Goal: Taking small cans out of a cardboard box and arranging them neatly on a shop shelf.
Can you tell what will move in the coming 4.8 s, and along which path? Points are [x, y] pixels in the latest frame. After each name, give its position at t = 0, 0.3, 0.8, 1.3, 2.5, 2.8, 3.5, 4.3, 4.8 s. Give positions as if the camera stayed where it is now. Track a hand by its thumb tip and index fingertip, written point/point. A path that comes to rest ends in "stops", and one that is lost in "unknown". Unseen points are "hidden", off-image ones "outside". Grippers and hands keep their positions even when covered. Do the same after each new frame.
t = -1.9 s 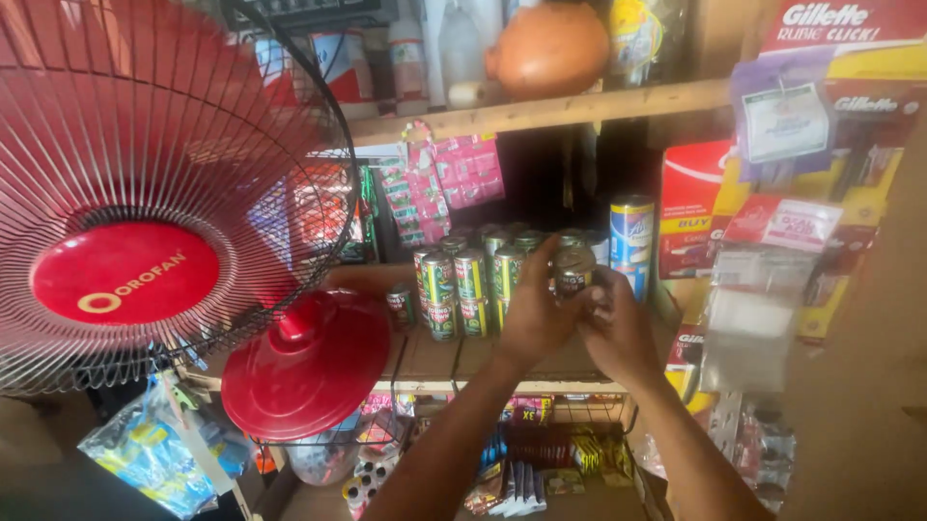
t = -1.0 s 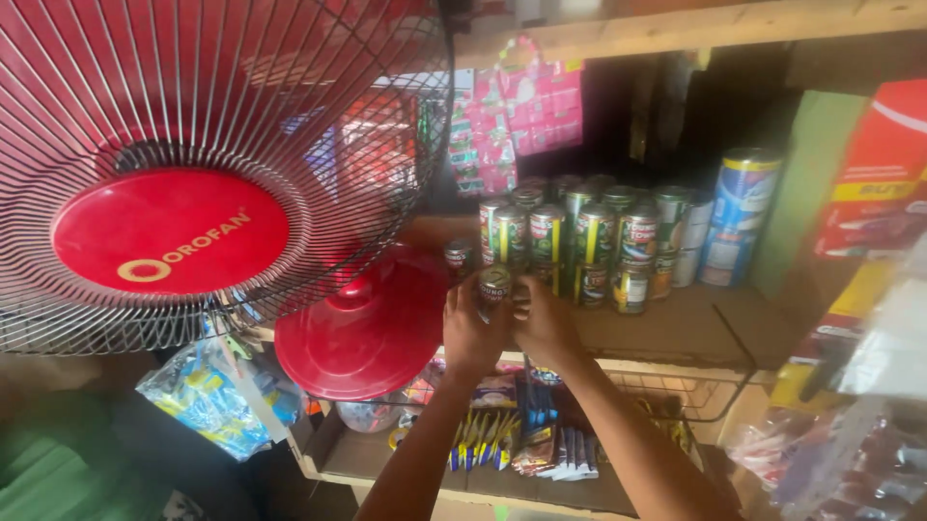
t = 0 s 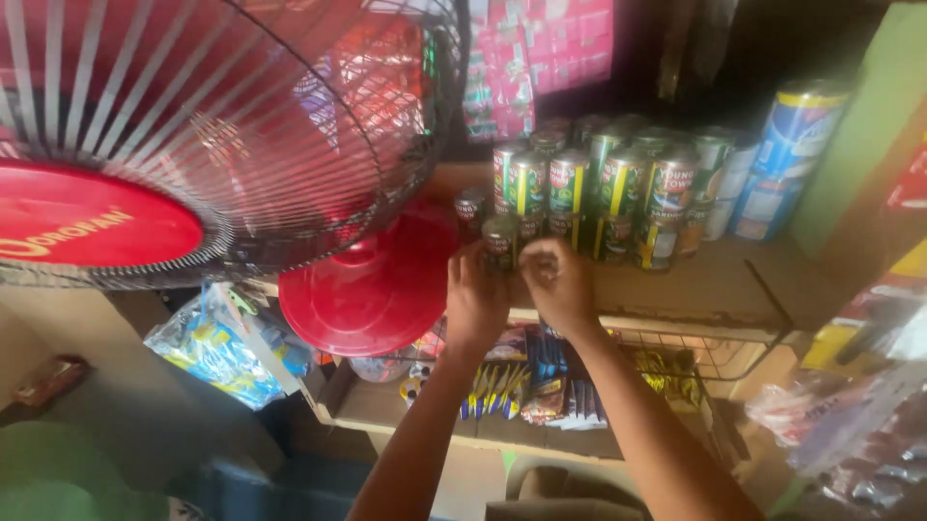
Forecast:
green and yellow sardine can: hidden hidden hidden hidden hidden hidden outside [650, 295] [885, 197]
left hand: [493, 273]/[481, 243] [531, 390]/[531, 372] outside outside outside outside outside [696, 317]/[666, 247] outside
right hand: [521, 268]/[524, 259] [548, 381]/[549, 373] outside outside outside outside outside [682, 342]/[638, 323] [866, 273]/[793, 230]

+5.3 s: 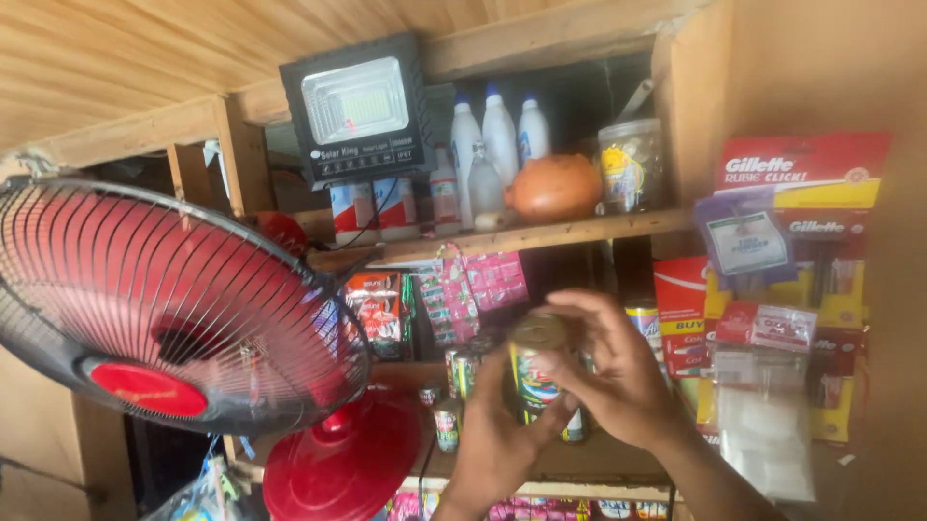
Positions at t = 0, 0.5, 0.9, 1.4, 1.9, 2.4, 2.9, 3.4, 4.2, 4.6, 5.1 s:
green and yellow sardine can: [539, 362] [564, 377] [565, 401] [566, 434] [459, 394] [368, 376] [356, 374] [352, 368] [356, 417] stops
left hand: [569, 399]/[531, 333] [576, 409]/[520, 319] [524, 362]/[540, 340] [569, 423]/[545, 346] [513, 408]/[495, 350] [449, 395]/[446, 372] [443, 407]/[441, 385] [445, 412]/[443, 387] [432, 449]/[420, 432] outside outside
right hand: [558, 352]/[564, 290] [557, 396]/[557, 369] [558, 422]/[568, 350] [547, 446]/[565, 364] [506, 417]/[514, 387] [452, 406]/[463, 379] [444, 415]/[457, 401] [447, 420]/[467, 410] [476, 451]/[480, 441] outside outside

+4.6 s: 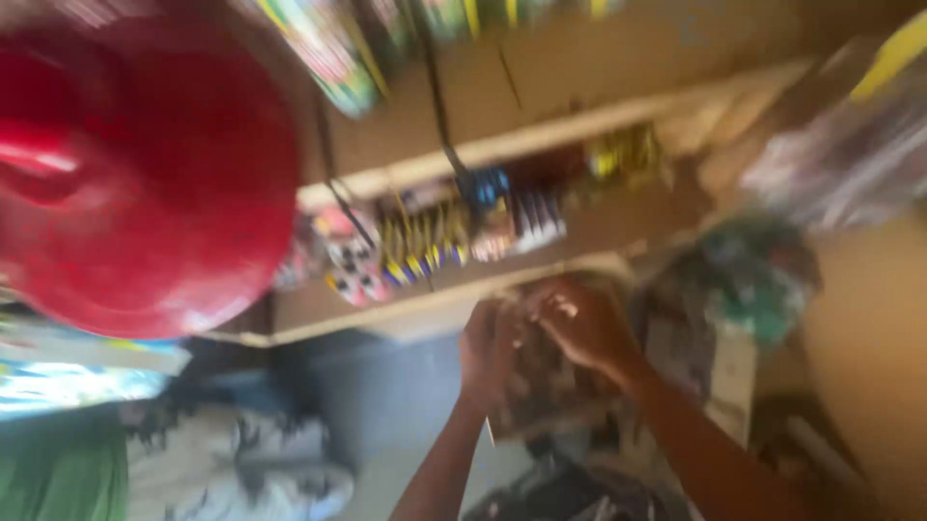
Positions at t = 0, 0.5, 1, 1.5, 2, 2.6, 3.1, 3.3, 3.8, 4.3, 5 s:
red sardine can with green stripe: hidden hidden [545, 367] [557, 367] [537, 348] hidden hidden hidden hidden hidden hidden
left hand: [508, 309]/[510, 307] [543, 383]/[540, 375] [539, 377]/[534, 365] [561, 358]/[539, 363] [533, 347]/[521, 333] unknown
right hand: [534, 309]/[532, 311] [578, 365]/[576, 361] [571, 371]/[565, 365] [557, 376]/[550, 355] [550, 375]/[547, 356] [686, 320]/[612, 168] unknown

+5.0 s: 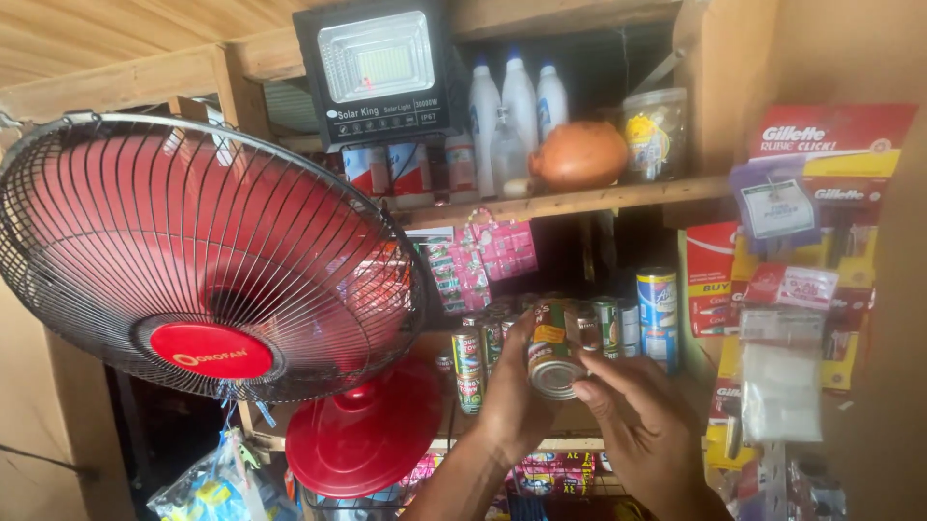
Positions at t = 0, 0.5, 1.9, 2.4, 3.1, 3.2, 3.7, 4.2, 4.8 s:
red sardine can with green stripe: [555, 352] [612, 338] [607, 366] [614, 356] stops
left hand: [526, 315]/[572, 317] [631, 364]/[606, 306] [617, 388]/[606, 376] [620, 388]/[615, 380] [612, 440]/[613, 424] [604, 491]/[605, 474] outside outside outside
right hand: [579, 391]/[586, 354] [612, 387]/[626, 346] [612, 388]/[620, 367] [616, 386]/[615, 369] [612, 415]/[616, 393] [612, 456]/[609, 439] outside outside outside

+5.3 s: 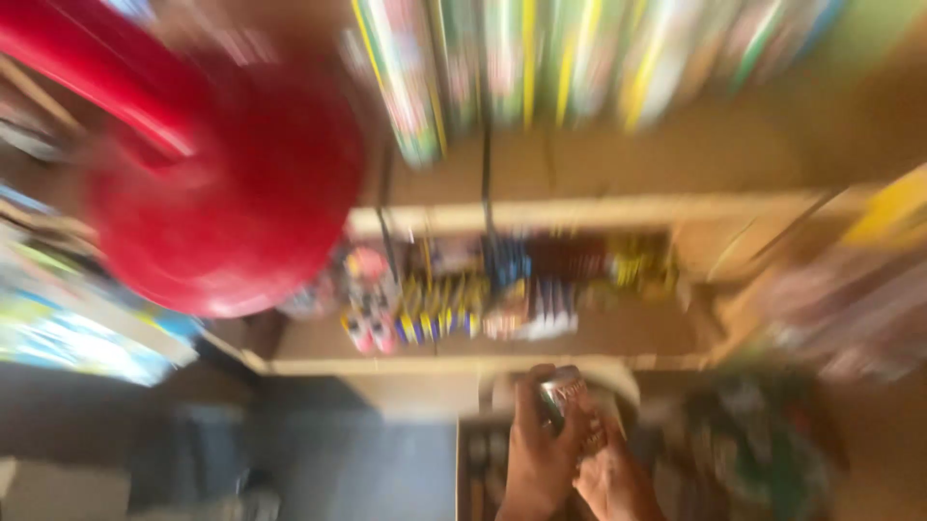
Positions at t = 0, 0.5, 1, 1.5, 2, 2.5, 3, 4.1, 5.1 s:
red sardine can with green stripe: [565, 401] outside hidden hidden hidden hidden hidden outside hidden
right hand: [610, 412]/[571, 394] outside/[860, 199] unknown

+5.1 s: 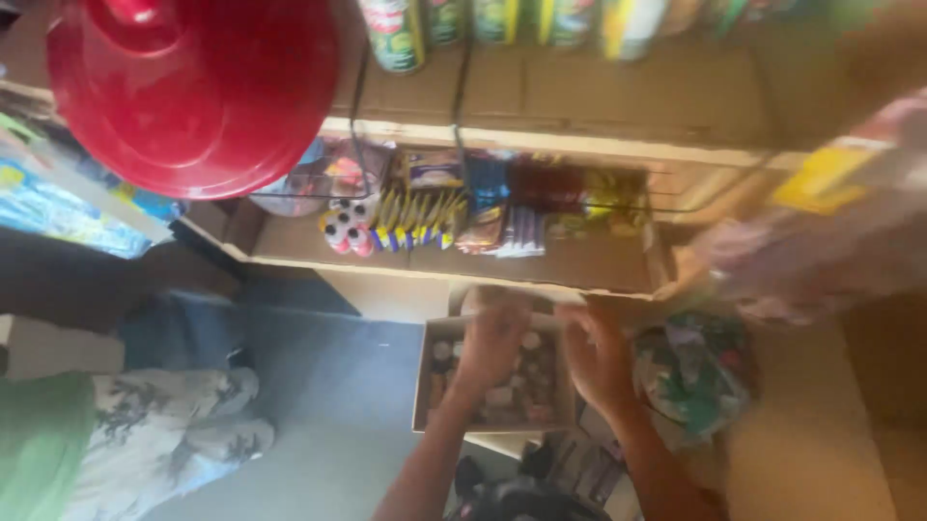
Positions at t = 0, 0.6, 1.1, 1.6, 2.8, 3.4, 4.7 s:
small sardine can: hidden hidden hidden hidden hidden [496, 396] outside
left hand: [525, 307]/[523, 303] [481, 404]/[481, 400] [470, 399]/[467, 396] [475, 402]/[478, 403] [477, 413]/[476, 416] [485, 379]/[492, 380] unknown
right hand: [569, 318]/[562, 310] [505, 408]/[502, 404] [508, 400]/[510, 396] [472, 398]/[468, 400] [483, 404]/[480, 389] [485, 400]/[494, 382] [857, 413]/[869, 219]

